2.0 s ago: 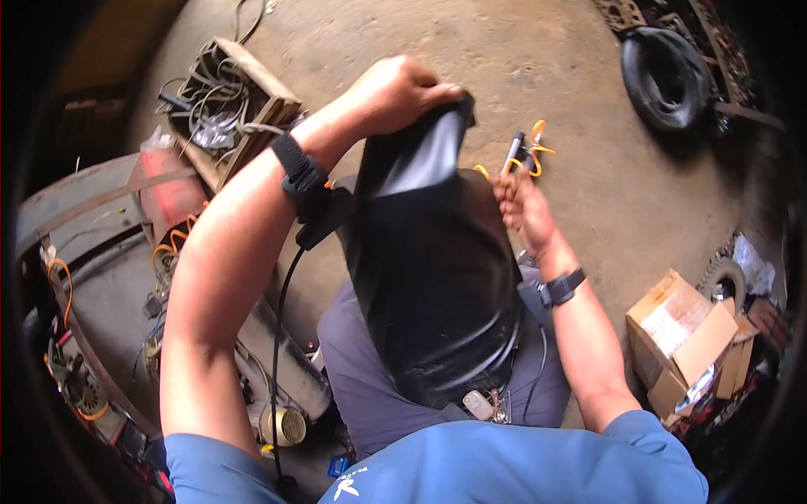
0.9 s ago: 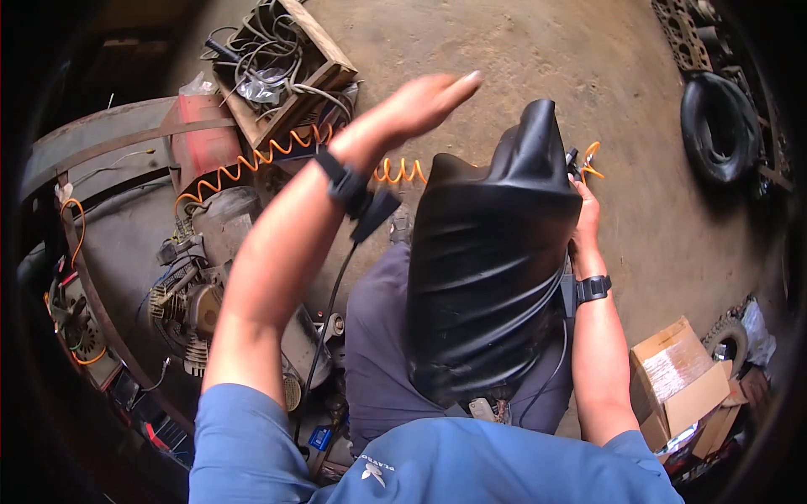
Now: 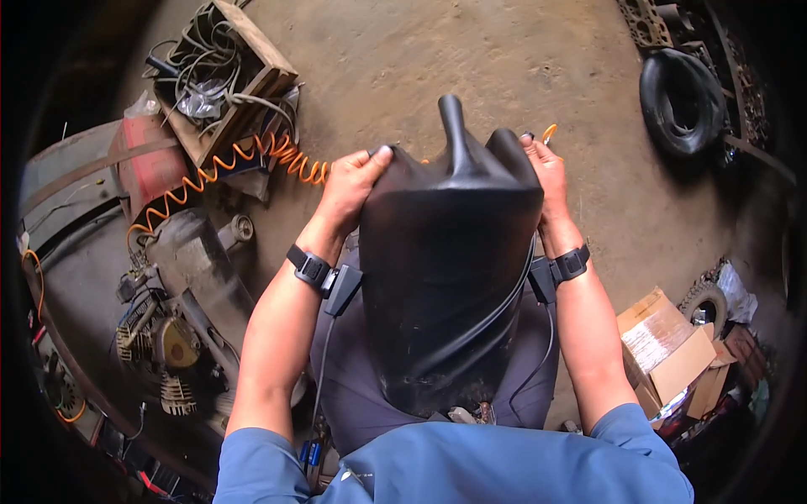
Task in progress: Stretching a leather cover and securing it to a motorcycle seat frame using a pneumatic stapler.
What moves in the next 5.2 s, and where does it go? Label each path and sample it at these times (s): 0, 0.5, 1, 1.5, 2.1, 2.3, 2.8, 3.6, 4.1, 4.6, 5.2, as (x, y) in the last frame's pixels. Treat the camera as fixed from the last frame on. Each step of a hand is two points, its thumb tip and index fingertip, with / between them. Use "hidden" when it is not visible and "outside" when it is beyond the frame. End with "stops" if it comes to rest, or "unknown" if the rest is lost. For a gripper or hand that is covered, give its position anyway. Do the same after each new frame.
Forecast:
motorcycle seat with black leather cover: (448, 265) (442, 268) (474, 291) (505, 299) (448, 300) (432, 302) (427, 304) (443, 303) (423, 304) (405, 310) (418, 315)
left hand: (389, 147)/(393, 164) (388, 145)/(381, 159) (522, 300)/(528, 279) (506, 306)/(532, 257) (509, 294)/(528, 247) (509, 305)/(531, 260) (515, 288)/(531, 254) (507, 192)/(474, 172) (459, 176)/(418, 165) (439, 156)/(405, 158) (405, 133)/(413, 100)
right hand: (526, 136)/(512, 148) (516, 135)/(506, 157) (508, 133)/(489, 144) (533, 265)/(504, 269) (499, 323)/(491, 334) (492, 327)/(479, 345) (481, 319)/(469, 335) stops

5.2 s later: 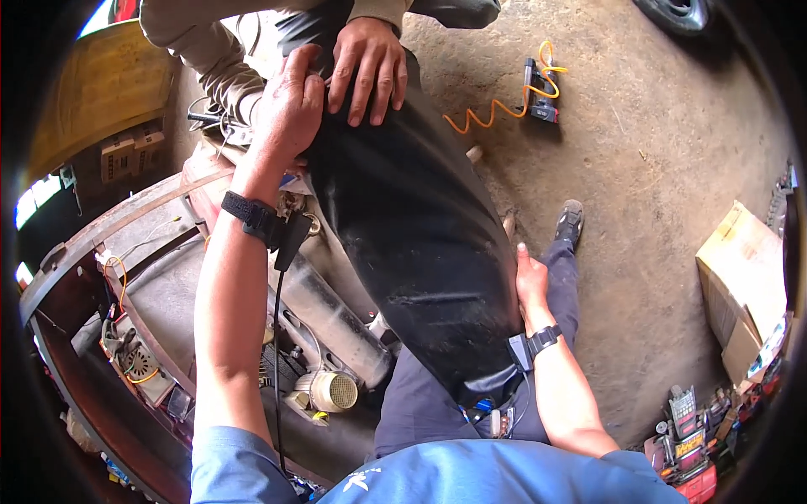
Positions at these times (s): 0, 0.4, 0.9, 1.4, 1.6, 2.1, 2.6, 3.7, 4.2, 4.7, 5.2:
motorcycle seat with black leather cover: (419, 227) (430, 226) (439, 253) (457, 293) (446, 285) (449, 249) (440, 260) (430, 263) (453, 281) (455, 272) (440, 256)
left hand: (313, 71)/(318, 52) (374, 236)/(333, 198) (462, 333)/(416, 305) (416, 355)/(430, 344) (407, 348)/(426, 331) (443, 352)/(458, 337) (453, 368)/(437, 364) (559, 324)/(543, 331) (535, 313)/(529, 289) (528, 285)/(521, 265) (527, 258)/(516, 259)
right hand: (522, 244)/(514, 269) (528, 241)/(518, 269) (526, 239)/(526, 256) (515, 254)/(505, 272) (508, 268)/(510, 282) (524, 245)/(531, 270) (526, 259)/(527, 262) (459, 167)/(490, 165) (452, 182)/(483, 173) (480, 202)/(505, 184) (487, 197)/(507, 179)

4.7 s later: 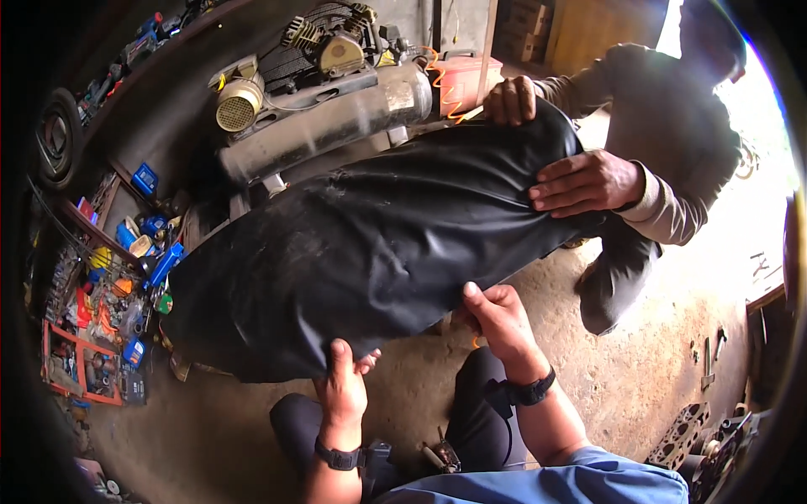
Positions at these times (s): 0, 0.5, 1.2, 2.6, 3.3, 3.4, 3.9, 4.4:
motorcycle seat with black leather cover: (378, 246) (380, 246) (383, 229) (320, 261) (310, 271) (312, 264) (312, 272) (272, 285)
left hand: (335, 339)/(355, 339) (347, 354)/(347, 340) (351, 334)/(363, 339) (373, 335)/(376, 322) (177, 348)/(189, 341) (176, 354)/(190, 347) (203, 363)/(225, 375) (152, 314)/(173, 316)
right hand: (466, 288)/(472, 326) (453, 306)/(462, 335) (445, 292)/(443, 319) (388, 322)/(384, 316) (387, 325)/(386, 316) (383, 326)/(381, 316) (406, 315)/(408, 307) (398, 310)/(401, 309)

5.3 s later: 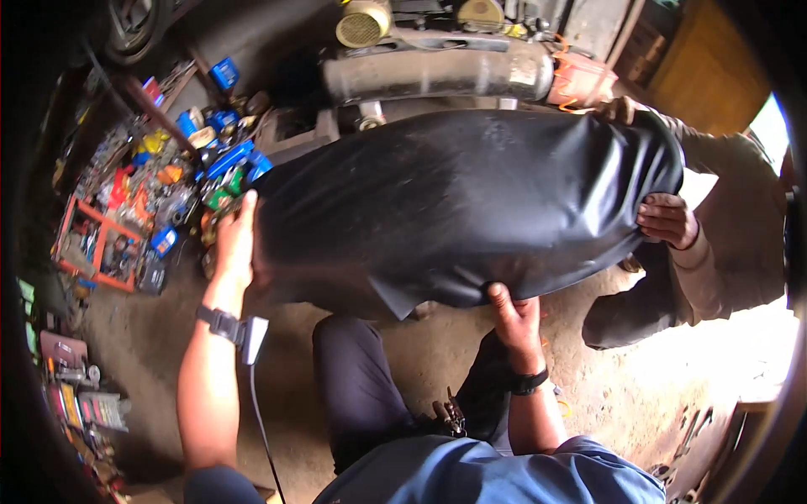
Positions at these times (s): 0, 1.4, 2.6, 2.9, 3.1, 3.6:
motorcycle seat with black leather cover: (467, 208) (486, 203) (483, 196) (478, 190) (475, 189) (470, 191)
left hand: (250, 191)/(256, 198) (268, 227)/(247, 199) (255, 242)/(232, 213) (283, 228)/(266, 198) (267, 230)/(262, 210) (265, 239)/(269, 224)
right hand: (494, 285)/(493, 269) (533, 276)/(522, 258) (518, 255)/(506, 248) (523, 249)/(513, 240) (519, 254)/(510, 244) (520, 255)/(508, 250)

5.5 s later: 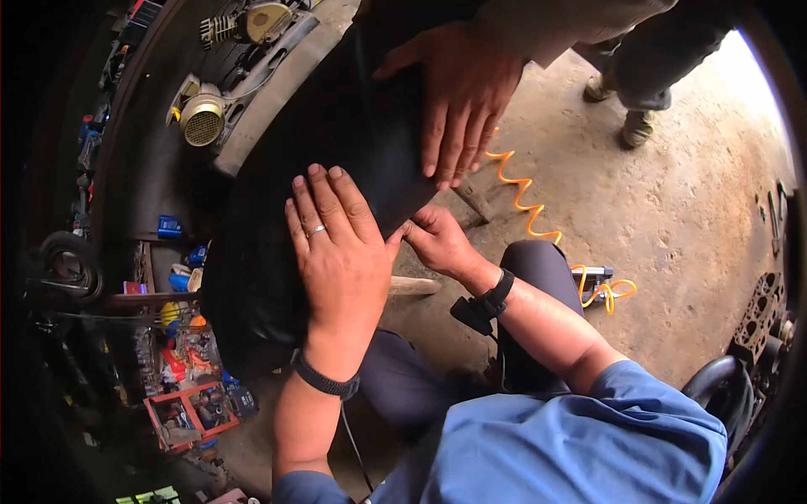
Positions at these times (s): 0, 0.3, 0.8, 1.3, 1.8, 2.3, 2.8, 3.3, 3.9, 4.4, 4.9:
motorcycle seat with black leather cover: (340, 164) (368, 161) (366, 158) (309, 206) (330, 173) (348, 163) (329, 175) (326, 169) (299, 198) (324, 196) (315, 186)
left hand: (392, 230)/(336, 169) (386, 236)/(339, 174) (379, 223)/(380, 164) (399, 219)/(399, 171) (395, 220)/(414, 171) (392, 218)/(426, 172) (403, 215)/(432, 168) (405, 211)/(412, 161) (383, 210)/(367, 169) (392, 223)/(371, 186) (404, 226)/(387, 201)
right hand: (393, 221)/(387, 226) (393, 231)/(384, 225) (459, 192)/(453, 185) (318, 156)/(293, 142) (518, 105)/(512, 96) (450, 177)/(429, 171) (483, 129)/(459, 128) (458, 199)/(417, 190) (279, 175)/(278, 116) (233, 289)/(219, 237) (380, 259)/(329, 200)

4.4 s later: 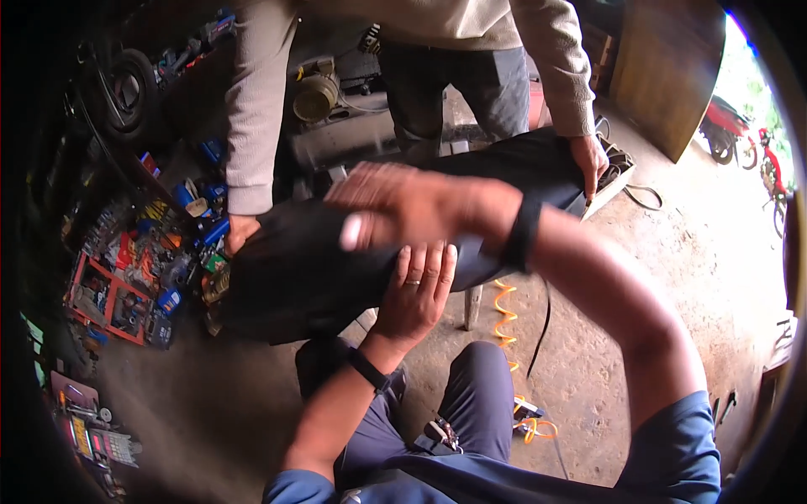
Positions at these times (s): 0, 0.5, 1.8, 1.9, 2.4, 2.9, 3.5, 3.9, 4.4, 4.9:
motorcycle seat with black leather cover: (403, 239) (409, 232) (437, 226) (435, 225) (436, 225) (421, 236) (422, 242) (420, 247) (414, 241) (422, 238)
left hand: (433, 285)/(439, 255) (439, 292)/(441, 270) (428, 278)/(439, 262) (427, 279)/(438, 261) (425, 278)/(437, 261) (421, 336)/(419, 327) (394, 311)/(395, 294) (394, 322)/(396, 316) (392, 313)/(394, 303) (392, 317)/(396, 308)
right hand: (345, 256)/(327, 212) (432, 301)/(414, 247) (435, 295)/(433, 280) (427, 296)/(425, 281) (429, 292)/(425, 281) (436, 304)/(437, 314) (440, 310)/(443, 321) (435, 304)/(434, 316) (436, 313)/(433, 313) (464, 301)/(460, 298)

